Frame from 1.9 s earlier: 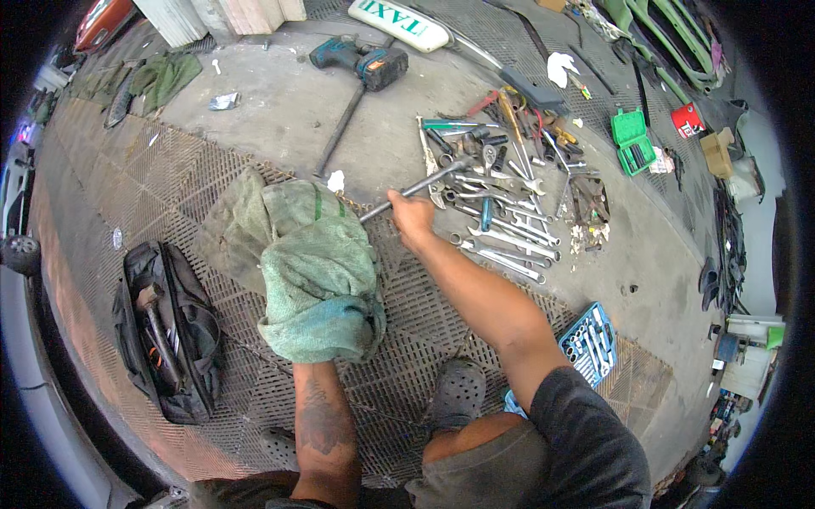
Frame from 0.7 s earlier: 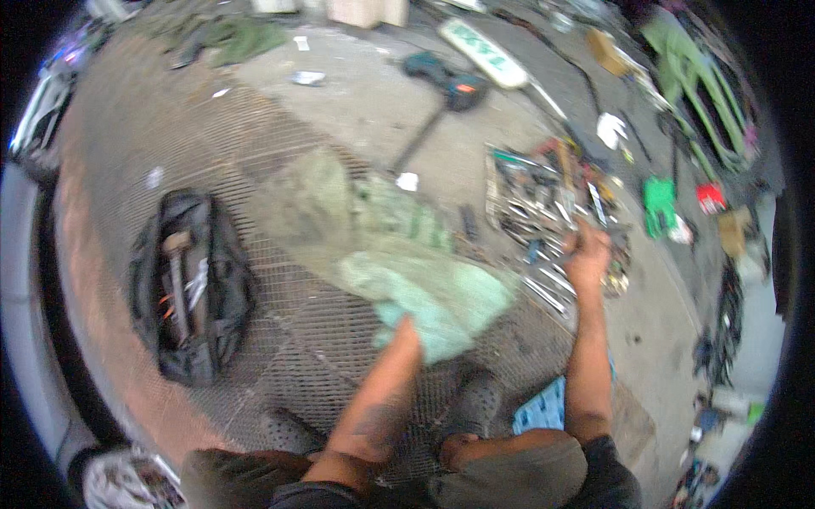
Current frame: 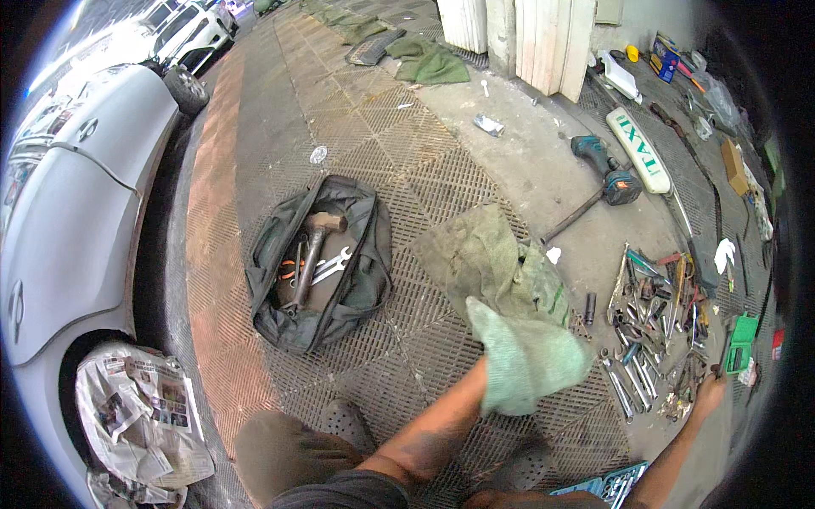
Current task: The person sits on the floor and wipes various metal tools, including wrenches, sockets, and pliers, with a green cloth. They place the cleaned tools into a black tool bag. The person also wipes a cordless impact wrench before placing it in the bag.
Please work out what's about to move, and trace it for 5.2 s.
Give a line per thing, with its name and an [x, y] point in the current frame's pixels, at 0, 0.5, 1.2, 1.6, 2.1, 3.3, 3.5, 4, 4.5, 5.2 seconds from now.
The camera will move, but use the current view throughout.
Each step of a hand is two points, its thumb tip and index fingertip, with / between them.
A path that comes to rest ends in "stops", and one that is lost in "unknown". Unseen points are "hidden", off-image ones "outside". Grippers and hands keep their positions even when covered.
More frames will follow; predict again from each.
green cloth: [509, 312] [517, 312] [512, 302] [514, 314] [509, 329] [488, 334] [488, 279] [485, 286] [511, 303] [501, 307]
long steel breaker bar: [722, 356] [640, 342] [539, 259] [571, 282] [623, 325] [462, 306] [360, 283] [319, 265] stops
black tool bag: [318, 263] [318, 263] [318, 263] [318, 263] [318, 263] [318, 263] [318, 263] [325, 269] [333, 262] [338, 268]
left hand: [567, 348]/[573, 344] [594, 322]/[605, 324] [563, 298]/[557, 284] [550, 359]/[557, 342] [521, 356]/[535, 357] [501, 363]/[504, 356] [506, 352]/[508, 344] [498, 356]/[497, 347] [496, 336]/[495, 324] [481, 318]/[477, 307]
right hand: [712, 376]/[713, 369] [632, 352]/[646, 326] [598, 361]/[584, 346] [590, 328]/[578, 334] [658, 279]/[645, 292] [422, 260]/[428, 270] [330, 243]/[332, 259] [346, 307]/[344, 299] [359, 311]/[370, 296] [503, 368]/[509, 342]

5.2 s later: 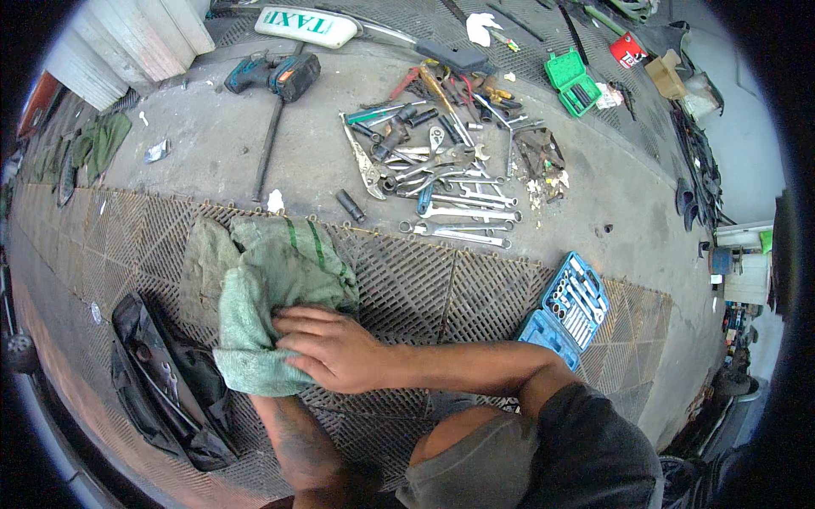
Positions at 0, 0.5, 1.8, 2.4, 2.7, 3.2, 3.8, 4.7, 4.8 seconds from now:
green cloth: [274, 293] [289, 332] [264, 342] [255, 346] [260, 357] [273, 337] [271, 340] [271, 328] [280, 331]
large silver combination wrench: [469, 237] [469, 237] [311, 298] [299, 305] [258, 249] [302, 315] [282, 263] [183, 389] [183, 389]
left hand: [265, 322]/[258, 313] [256, 363]/[255, 351] [275, 348]/[294, 320] [238, 354]/[263, 321] [274, 349]/[279, 311] [261, 346]/[269, 318] [295, 327]/[298, 304] [272, 324]/[272, 307] [269, 325]/[269, 308]
right hand: [290, 369]/[276, 341] [496, 223]/[497, 204] [354, 354]/[352, 345] [348, 363]/[345, 355] [318, 316]/[310, 302] [340, 364]/[336, 355] [331, 323]/[339, 320] [299, 435]/[277, 407] [321, 386]/[309, 366]

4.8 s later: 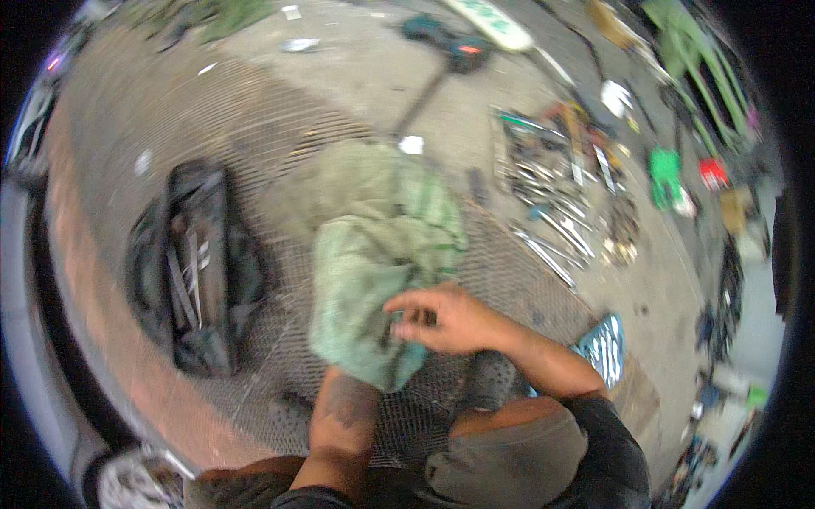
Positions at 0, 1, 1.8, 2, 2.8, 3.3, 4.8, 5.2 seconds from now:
green cloth: [376, 261] [388, 254] [368, 259] [372, 263] [367, 254] [374, 257] [349, 218] [379, 251]
long silver ring wrench: [544, 257] [454, 243] [383, 249] [393, 259] [476, 183] [192, 255] [185, 287] [192, 281]
left hand: [371, 249]/[373, 235] [396, 274]/[403, 258] [368, 271]/[371, 249] [369, 274]/[370, 250] [381, 238]/[393, 225] [393, 252]/[406, 240] [324, 261]/[344, 254] [374, 244]/[397, 239]
right hand: [407, 329]/[396, 305] [486, 297]/[476, 293] [447, 295]/[431, 305] [441, 307]/[428, 336] [521, 254]/[515, 282] [431, 264]/[426, 248] [184, 264]/[175, 257] [431, 153]/[426, 133]

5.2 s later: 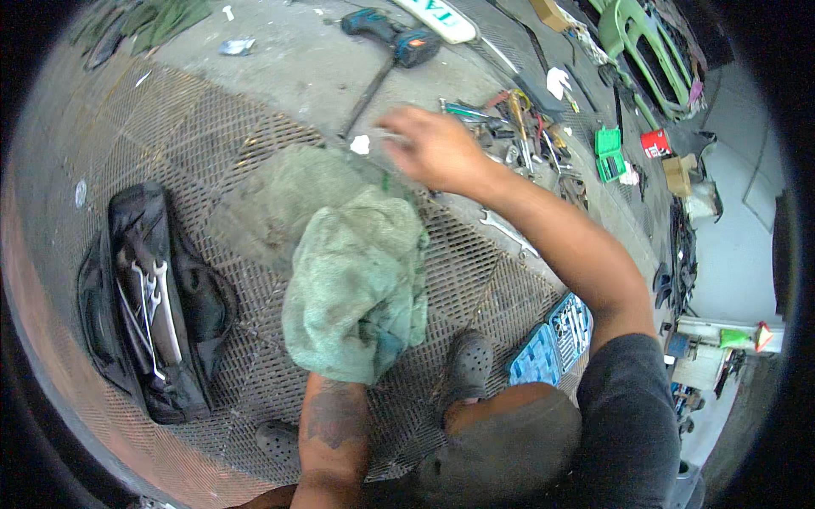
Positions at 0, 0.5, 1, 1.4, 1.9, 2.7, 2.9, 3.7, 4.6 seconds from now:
green cloth: [341, 261] [378, 242] [369, 253] [335, 264] [325, 262] [333, 266] [332, 265] [346, 262] [367, 268]
chrome socket extension bar: hidden [501, 220] [476, 234] [321, 216] [349, 283] [366, 231] [366, 224] [404, 225] [424, 235]
left hand: [336, 255]/[358, 246] [382, 198]/[402, 195] [372, 217]/[394, 210] [336, 255]/[361, 245] [269, 229]/[300, 214] [326, 269]/[347, 260] [323, 266]/[340, 255] [393, 281]/[387, 259] [411, 268]/[410, 246]
right hand: [389, 152]/[382, 131] [520, 239]/[523, 232] [515, 271]/[503, 288] [375, 259]/[377, 266] [413, 314]/[420, 321] [399, 256]/[391, 234] [415, 231]/[414, 223] [399, 210]/[395, 213] [423, 201]/[427, 205]

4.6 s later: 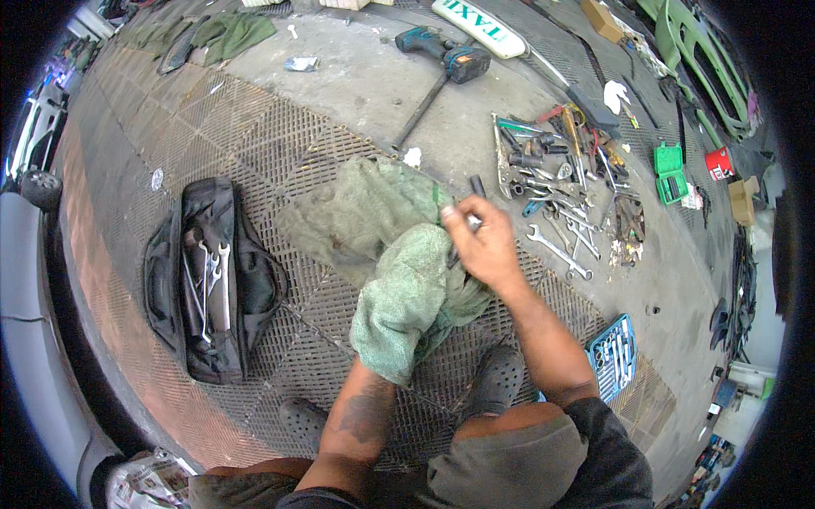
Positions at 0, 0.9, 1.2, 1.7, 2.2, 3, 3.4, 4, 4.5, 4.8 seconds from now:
green cloth: [395, 265] [387, 262] [393, 261] [372, 266] [374, 268] [398, 257] [396, 253] [385, 255] stops
chrome socket extension bar: [458, 242] [366, 271] [369, 268] [341, 256] [206, 299] stops
silver combination wrench: [559, 252] [559, 252] [559, 252] [559, 252] [557, 251] [554, 250] [509, 233] [402, 233] [396, 240] [417, 220]
left hand: [435, 270]/[437, 249] [332, 242]/[351, 244] [331, 248]/[348, 249] [355, 248]/[369, 245] [375, 257]/[371, 249] [359, 220]/[387, 209] [392, 241]/[412, 228] [419, 258]/[418, 244] [410, 262]/[402, 242] [422, 264]/[416, 237]
right hand: [451, 207]/[459, 213] [408, 294]/[413, 315] [403, 300]/[415, 309] [381, 281]/[399, 307] [400, 253]/[399, 249] [557, 262]/[563, 253] [515, 262]/[518, 252] [442, 281]/[445, 298] [441, 281]/[444, 288] [466, 218]/[467, 232]

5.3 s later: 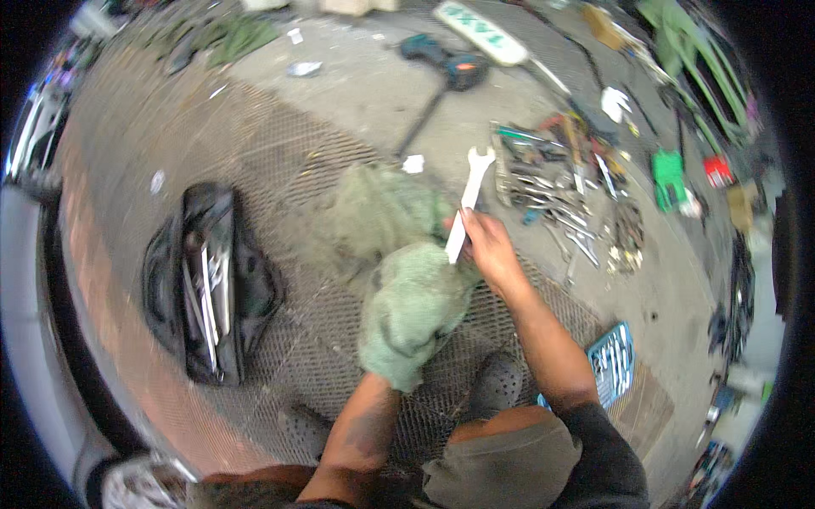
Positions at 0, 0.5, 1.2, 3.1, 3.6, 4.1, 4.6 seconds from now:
green cloth: [401, 270] [374, 276] [409, 263] [386, 264] [386, 267] [390, 267] [382, 273]
silver combination wrench: [466, 210] [381, 171] [203, 279] stops
locking pliers: [554, 196] [554, 196] [554, 196] [428, 276] [428, 292] [457, 253] [476, 207]
left hand: [438, 299]/[436, 275] [422, 302]/[401, 280] [392, 234]/[425, 223] [402, 265]/[399, 249] [378, 243]/[409, 234] [397, 271]/[406, 253] [401, 297]/[407, 277]
right hand: [461, 215]/[449, 226] [352, 205]/[341, 205] [548, 232]/[551, 213] [448, 321]/[448, 301] [441, 316]/[421, 317] [474, 282]/[472, 284] [509, 246]/[498, 243]

